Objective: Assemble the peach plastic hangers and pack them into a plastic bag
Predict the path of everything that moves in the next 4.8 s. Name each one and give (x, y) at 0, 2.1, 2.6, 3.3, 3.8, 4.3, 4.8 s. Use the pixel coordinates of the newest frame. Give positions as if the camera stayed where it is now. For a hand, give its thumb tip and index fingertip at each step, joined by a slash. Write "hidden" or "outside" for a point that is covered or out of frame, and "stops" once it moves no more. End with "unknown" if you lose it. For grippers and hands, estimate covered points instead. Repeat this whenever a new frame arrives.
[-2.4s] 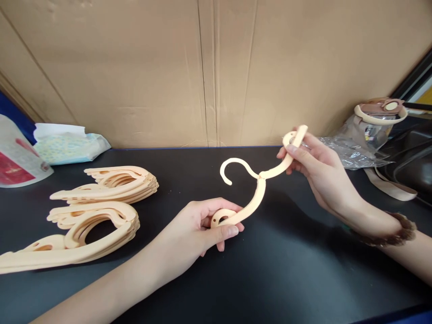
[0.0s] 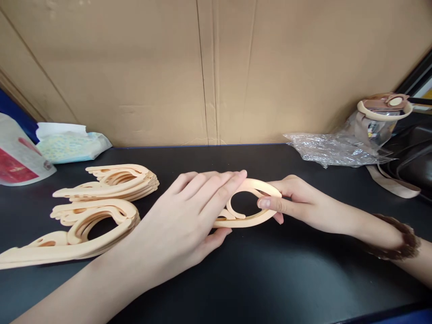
peach folding hanger: (246, 202) hidden hidden (215, 169) (222, 151) (211, 154) (211, 154)
stack of folded peach hangers: (84, 233) (84, 233) (171, 195) (218, 174) (222, 157) (210, 159) (210, 159)
clear plastic bag: (329, 149) (329, 149) (329, 149) (329, 149) (317, 142) (246, 239) (229, 237)
right hand: (257, 207)/(273, 221) (253, 201)/(251, 218) (251, 210)/(251, 224) (283, 163)/(284, 158) (319, 138)/(322, 143) (272, 263)/(249, 257) (284, 252)/(256, 218)

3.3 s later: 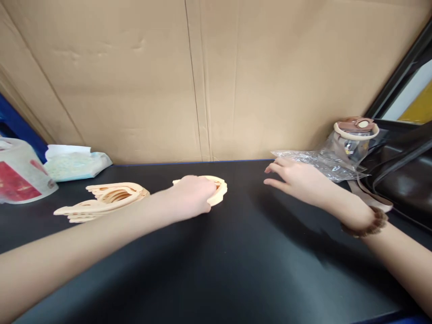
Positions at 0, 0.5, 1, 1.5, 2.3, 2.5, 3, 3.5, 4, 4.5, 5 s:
peach folding hanger: (206, 186) (213, 170) (202, 173) (202, 173) (202, 173) (202, 173) (202, 173) (202, 173) (202, 173) (200, 173) (230, 168)
stack of folded peach hangers: (208, 192) (213, 176) (201, 178) stops
clear plastic bag: (317, 164) (298, 161) (222, 255) (211, 253) (226, 237) (223, 241) (222, 242) (214, 239) stops
left hand: (201, 205)/(205, 207) (215, 180)/(213, 177) (184, 256)/(188, 210) (179, 255)/(184, 213) (184, 290)/(190, 209) (183, 299)/(186, 207) (178, 304)/(182, 207) (182, 296)/(185, 207) (171, 274)/(172, 200) (171, 256)/(174, 201) (175, 266)/(180, 204)
right hand: (267, 181)/(269, 176) (297, 158)/(301, 163) (240, 276)/(225, 271) (264, 268)/(239, 235) (230, 258)/(207, 233) (217, 280)/(192, 232) (217, 289)/(183, 240) (256, 212)/(244, 211) (206, 194)/(198, 155) (202, 188)/(196, 158) (227, 186)/(224, 149)

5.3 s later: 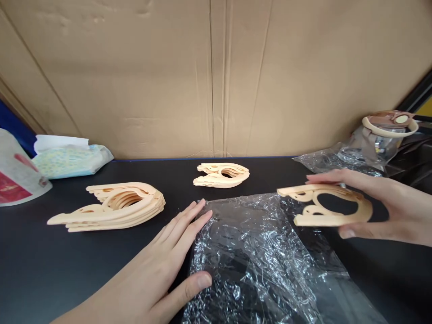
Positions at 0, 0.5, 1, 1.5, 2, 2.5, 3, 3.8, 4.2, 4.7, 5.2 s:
peach folding hanger: (325, 205) (318, 231) (316, 229) (300, 226) (298, 226) (298, 220) (292, 219) (293, 224) (293, 224) (293, 224) (293, 220)
clear plastic bag: (263, 261) (263, 261) (263, 261) (263, 261) (263, 261) (263, 261) (263, 261) (265, 271) (265, 273) (269, 270) (269, 269)
left hand: (205, 270)/(211, 214) (207, 291)/(215, 217) (206, 299)/(212, 218) stops
right hand: (333, 221)/(311, 180) (327, 246)/(299, 204) (330, 242)/(296, 196) (308, 246)/(286, 198) (312, 238)/(294, 201) (329, 234)/(299, 233) (287, 243)/(292, 243) (276, 217)/(290, 228) (272, 219)/(283, 230) (297, 206)/(303, 197) (316, 227)/(303, 198)

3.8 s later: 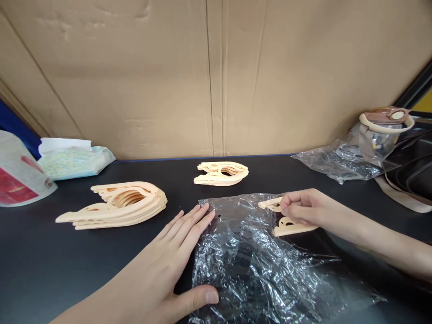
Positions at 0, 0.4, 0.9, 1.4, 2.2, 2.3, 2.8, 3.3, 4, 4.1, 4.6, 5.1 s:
peach folding hanger: (289, 217) (289, 217) (289, 217) (291, 215) (283, 216) (280, 215) (269, 216) (247, 215) (235, 214) (235, 216) (232, 221) (230, 216)
clear plastic bag: (263, 261) (263, 262) (267, 260) (266, 259) (268, 261) (268, 261) (268, 260) (266, 255) (254, 241) (251, 241) (253, 246) (255, 245)
right hand: (275, 212)/(288, 222) (271, 214)/(282, 224) (295, 201)/(300, 192) (314, 221)/(301, 194) (306, 230)/(293, 196) (303, 227)/(292, 196) (296, 225)/(282, 190) (270, 216)/(266, 191) (270, 216)/(260, 188) (270, 220)/(260, 190) (270, 237)/(260, 204) (261, 218)/(261, 195)

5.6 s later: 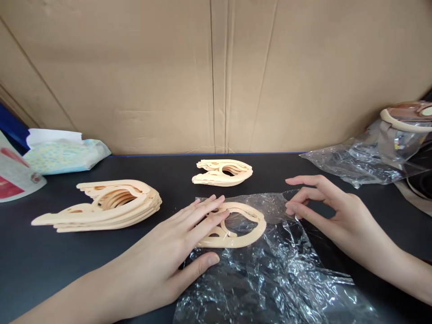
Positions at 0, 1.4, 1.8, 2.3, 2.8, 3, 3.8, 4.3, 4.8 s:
peach folding hanger: hidden (234, 163) (348, 218) (311, 271) (289, 269) (270, 277) (232, 284) stops
peach folding hanger: hidden hidden hidden hidden hidden hidden hidden (218, 172) (277, 161)
left hand: (216, 255)/(231, 214) outside/(225, 214) unknown
right hand: (290, 204)/(285, 186) (233, 176)/(230, 143) (336, 228)/(323, 176) (320, 295)/(284, 224) (329, 271)/(298, 218) (310, 270)/(283, 219) (303, 218)/(287, 206) (225, 196)/(220, 138) (277, 179)/(280, 117)

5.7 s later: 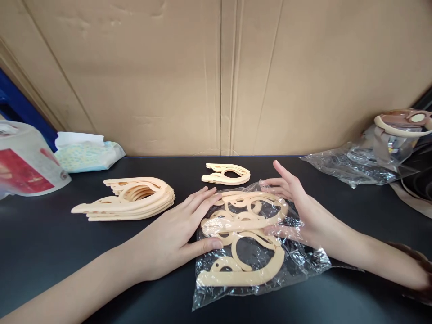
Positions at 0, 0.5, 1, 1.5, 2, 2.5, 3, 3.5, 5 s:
peach folding hanger: (251, 212) (241, 210) (235, 210) (232, 207) stops
peach folding hanger: hidden hidden hidden hidden (227, 172) (226, 172) (227, 169) hidden (261, 249)
left hand: (224, 239)/(222, 194) (225, 228)/(219, 188) (223, 227)/(220, 191) (221, 223)/(219, 192) (219, 225)/(224, 195) (216, 227)/(232, 205) (217, 228)/(232, 205) (225, 321)/(237, 211) (235, 285)/(240, 206)
right hand: (269, 229)/(276, 162) (269, 216)/(266, 174) (279, 218)/(271, 176) (280, 222)/(264, 181) (268, 171)/(260, 158) (224, 180)/(214, 150) (229, 177)/(216, 149) unknown

